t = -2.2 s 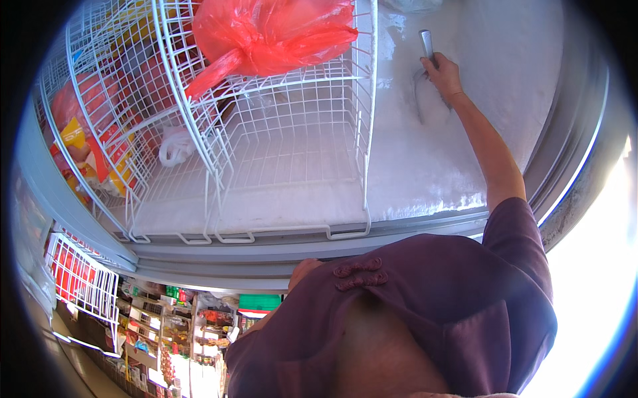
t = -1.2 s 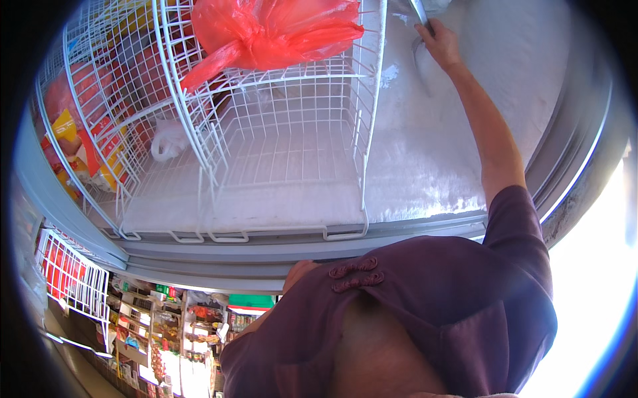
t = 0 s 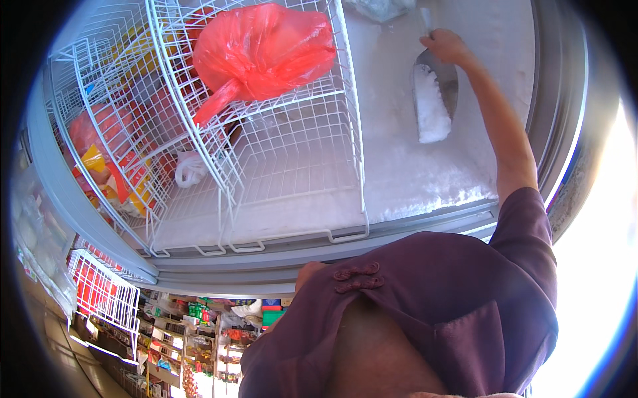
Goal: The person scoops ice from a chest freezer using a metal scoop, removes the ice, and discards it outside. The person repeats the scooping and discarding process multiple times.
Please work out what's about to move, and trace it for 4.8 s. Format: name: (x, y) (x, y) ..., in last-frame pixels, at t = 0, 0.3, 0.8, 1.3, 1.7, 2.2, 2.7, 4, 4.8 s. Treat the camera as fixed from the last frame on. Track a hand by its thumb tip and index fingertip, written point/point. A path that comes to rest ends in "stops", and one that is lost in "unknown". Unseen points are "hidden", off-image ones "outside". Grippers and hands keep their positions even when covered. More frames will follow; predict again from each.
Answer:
metal scoop: (435, 92) (415, 101) (379, 65) (371, 92) (376, 89) (390, 100) (411, 65) (403, 83) (423, 200)
left hand: (327, 281)/(328, 269) (329, 280)/(330, 270) (326, 282)/(327, 272) (324, 285)/(324, 276) (325, 286)/(325, 278) (327, 287)/(325, 281) (327, 285)/(325, 280) (320, 260)/(322, 258) (295, 253)/(289, 249)
right hand: (421, 37)/(432, 42) (405, 46)/(415, 56) (368, 24)/(381, 28) (351, 50)/(365, 54) (362, 50)/(373, 52) (374, 60)/(385, 62) (407, 21)/(416, 24) (408, 24)/(414, 25) (483, 135)/(482, 116)

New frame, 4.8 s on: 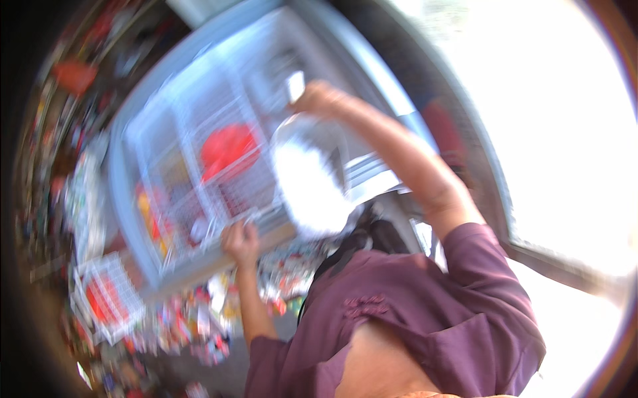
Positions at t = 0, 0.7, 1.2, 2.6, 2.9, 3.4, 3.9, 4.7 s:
metal scoop: (310, 167) (422, 297) (434, 346) (543, 327) (548, 324) (552, 294) (570, 305) (576, 233)
clear plastic door curtain panel: hidden (561, 317) (561, 317) (572, 307) (575, 294) (567, 238) (466, 371) hidden
clear plastic door curtain panel: hidden outside outside (522, 386) (533, 387) (533, 366) hidden hidden
left hand: (246, 225)/(243, 223) (389, 262)/(401, 244) (427, 334)/(428, 321) (526, 336)/(520, 338) (538, 325)/(531, 329) (557, 267)/(568, 253) (565, 286)/(577, 302) unknown
right hand: (286, 107)/(301, 106) (408, 268)/(410, 263) (428, 332)/(434, 324) (531, 337)/(522, 332) (544, 323)/(540, 318) (547, 295)/(546, 295) (571, 288)/(569, 288) (562, 238)/(560, 238)

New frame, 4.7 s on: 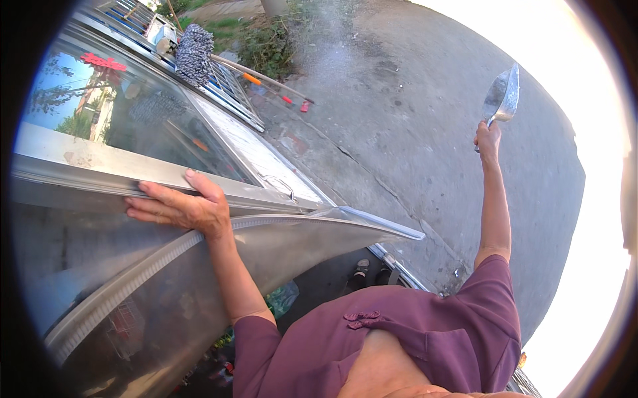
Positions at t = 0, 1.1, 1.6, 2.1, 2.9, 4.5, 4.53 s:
metal scoop: (501, 98) (491, 237) (474, 322) (476, 314) (460, 284) (302, 303) (297, 303)
clear plastic door curtain panel: hidden (278, 243) (275, 251) (276, 255) (337, 249) (360, 260) (360, 260)
right hand: (482, 121)/(480, 124) (493, 262)/(495, 260) (489, 325)/(489, 322) (484, 323)/(485, 321) (464, 297)/(465, 295) (324, 309)/(330, 306) (321, 309)/(326, 306)

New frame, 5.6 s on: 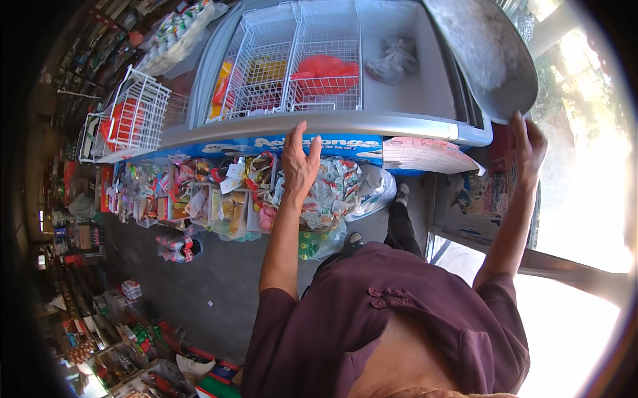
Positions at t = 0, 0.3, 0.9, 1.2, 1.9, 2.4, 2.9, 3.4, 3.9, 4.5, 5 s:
metal scoop: (488, 58) (436, 34) (396, 88) (385, 86) (379, 113) (380, 118) (390, 106) (397, 126) (384, 113) (395, 112) (385, 115)
left hand: (321, 136)/(309, 122) (346, 106)/(341, 101) (346, 119)/(345, 120) (348, 122)/(346, 121) (348, 123)/(346, 120) (349, 125)/(346, 122) stops
right hand: (519, 113)/(516, 135) (470, 44)/(481, 52) (405, 76)/(404, 70) (395, 74)/(393, 71) (382, 98)/(380, 94) (381, 103)/(381, 102) (393, 89)/(394, 86) (399, 110)/(399, 108) (390, 95)/(390, 95) (401, 93)/(402, 91) (393, 98)/(395, 97)

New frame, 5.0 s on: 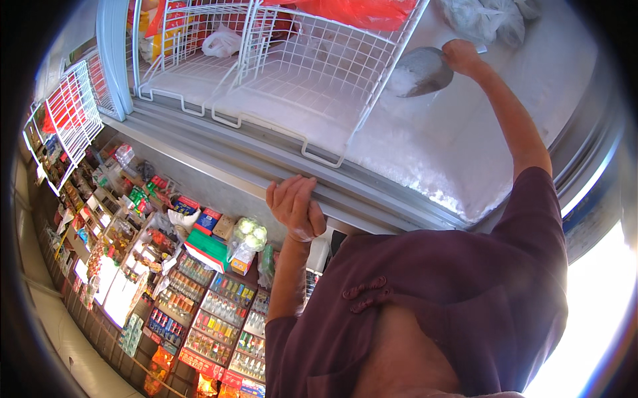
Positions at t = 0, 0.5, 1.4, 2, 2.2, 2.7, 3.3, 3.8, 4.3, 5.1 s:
metal scoop: (419, 72) (410, 81) (440, 105) (430, 77) (417, 65) (409, 82) (399, 96) (407, 83) (407, 107) (424, 113)
left hand: (312, 200)/(312, 180) (313, 202)/(313, 179) (312, 201)/(311, 179) (314, 200)/(313, 180) (314, 202)/(312, 181) (312, 203)/(312, 180) (316, 196)/(316, 177) stops
right hand: (445, 56)/(450, 56) (431, 61)/(435, 59) (459, 83)/(460, 82) (449, 55)/(453, 53) (433, 45)/(437, 44) (424, 60)/(427, 59) (428, 107)/(423, 98) (433, 100)/(418, 84) (439, 136)/(422, 126) (453, 133)/(452, 130)

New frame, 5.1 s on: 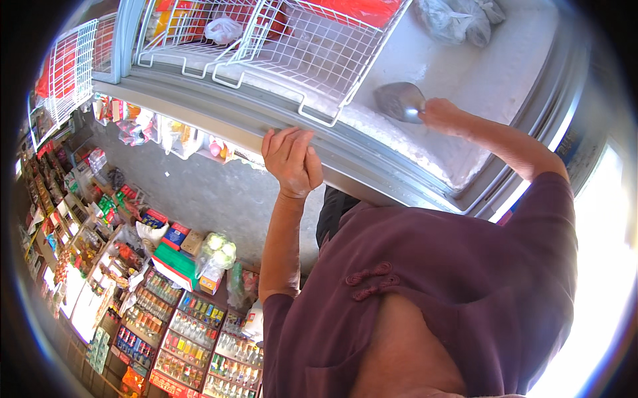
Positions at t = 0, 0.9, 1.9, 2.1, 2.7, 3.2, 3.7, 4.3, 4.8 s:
metal scoop: (402, 102) (399, 74) (431, 100) (419, 77) (451, 70) (438, 90) (412, 40) (447, 77) (444, 62)
right hand: (429, 118)/(428, 117) (426, 103)/(410, 88) (458, 110)/(453, 109) (442, 95)/(439, 93) (460, 93)/(456, 88) (454, 112)/(448, 104) (430, 62)/(426, 54) (477, 90)/(479, 92) (462, 44)/(464, 42)

